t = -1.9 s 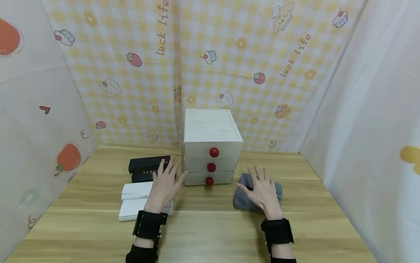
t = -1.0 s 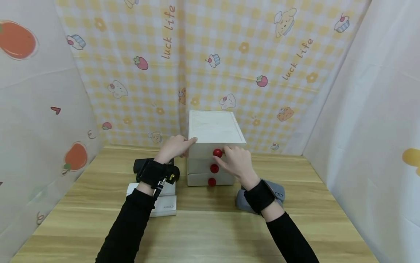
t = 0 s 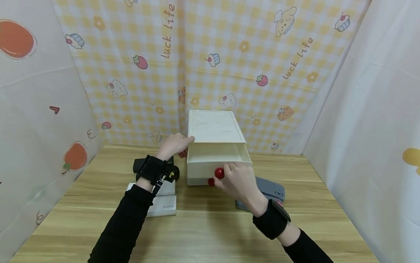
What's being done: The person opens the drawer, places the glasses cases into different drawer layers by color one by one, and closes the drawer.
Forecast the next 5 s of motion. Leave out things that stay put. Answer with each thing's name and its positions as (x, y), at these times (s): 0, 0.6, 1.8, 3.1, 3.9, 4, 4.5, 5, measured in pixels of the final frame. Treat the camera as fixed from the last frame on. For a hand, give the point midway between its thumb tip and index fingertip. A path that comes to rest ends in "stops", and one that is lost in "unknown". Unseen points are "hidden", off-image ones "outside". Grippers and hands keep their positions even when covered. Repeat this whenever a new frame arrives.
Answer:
cream drawer with red knob: (219, 160) (220, 170) (220, 177) stops
gray glasses case: (252, 203) (252, 203) (252, 203) (252, 203) (259, 206) (259, 206) (264, 199) (271, 174)
right hand: (219, 178) (224, 198) (222, 215) (244, 209) (249, 204) (249, 204) (256, 200) (270, 173)

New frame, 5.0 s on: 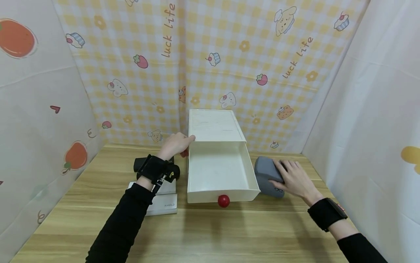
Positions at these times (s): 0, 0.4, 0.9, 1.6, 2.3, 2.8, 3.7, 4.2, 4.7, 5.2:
gray glasses case: (271, 172) (275, 151) (247, 150) (228, 159) (217, 158) stops
right hand: (270, 172) (271, 152) (237, 152) (219, 162) (207, 161) (211, 158) (250, 155) (252, 179) (252, 184) (254, 179)

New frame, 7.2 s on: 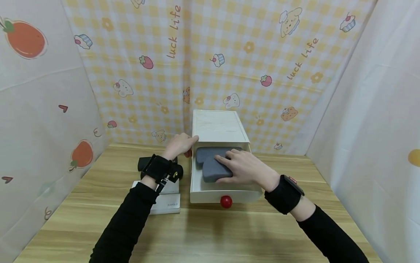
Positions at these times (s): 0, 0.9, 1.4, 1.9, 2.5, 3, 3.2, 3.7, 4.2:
cream drawer with red knob: (223, 174) (223, 174) (223, 174) (223, 173) (222, 166) (222, 159) (221, 156) (219, 151) (219, 150)
gray glasses case: (227, 169) (222, 179) (221, 177) (221, 177) (221, 177) (221, 177) (221, 177) hidden hidden
right hand: (215, 171) (212, 179) (216, 195) (216, 204) (214, 184) (214, 170) (213, 163) (214, 152) (214, 157)

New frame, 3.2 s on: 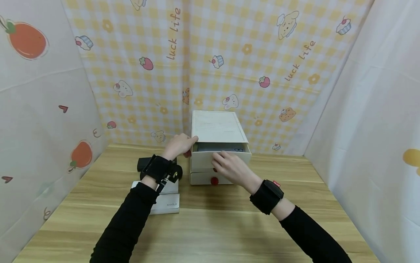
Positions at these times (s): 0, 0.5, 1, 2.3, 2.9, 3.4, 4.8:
cream drawer with red knob: (209, 170) (209, 170) (209, 170) (209, 170) (217, 165) (219, 171) (219, 184)
left hand: (191, 147) (191, 147) (192, 145) (217, 172) (218, 173) (221, 185) (215, 218)
right hand: (213, 163) (213, 152) (213, 156) (240, 143) stops

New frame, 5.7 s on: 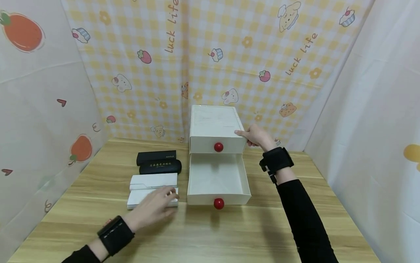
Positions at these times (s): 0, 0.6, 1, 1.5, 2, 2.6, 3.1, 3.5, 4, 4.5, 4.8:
white rectangular glasses case: (153, 199) (153, 200) (153, 200) (153, 201) (151, 191) (160, 171) (184, 165) (204, 160) (216, 166) stops
left hand: (174, 208) (165, 203) (167, 204) (167, 203) (166, 192) (173, 172) (200, 167) (219, 164) (231, 171) (229, 170) (226, 169)

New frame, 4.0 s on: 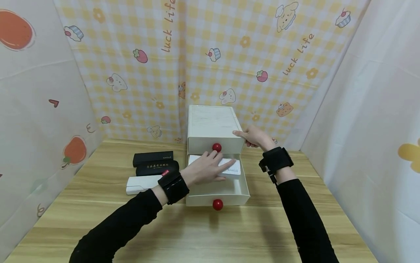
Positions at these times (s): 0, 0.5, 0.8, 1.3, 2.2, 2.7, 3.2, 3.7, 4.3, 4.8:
left hand: (229, 171) (227, 171) (224, 170) (219, 167) (203, 168) (187, 164) (172, 176) (158, 187) stops

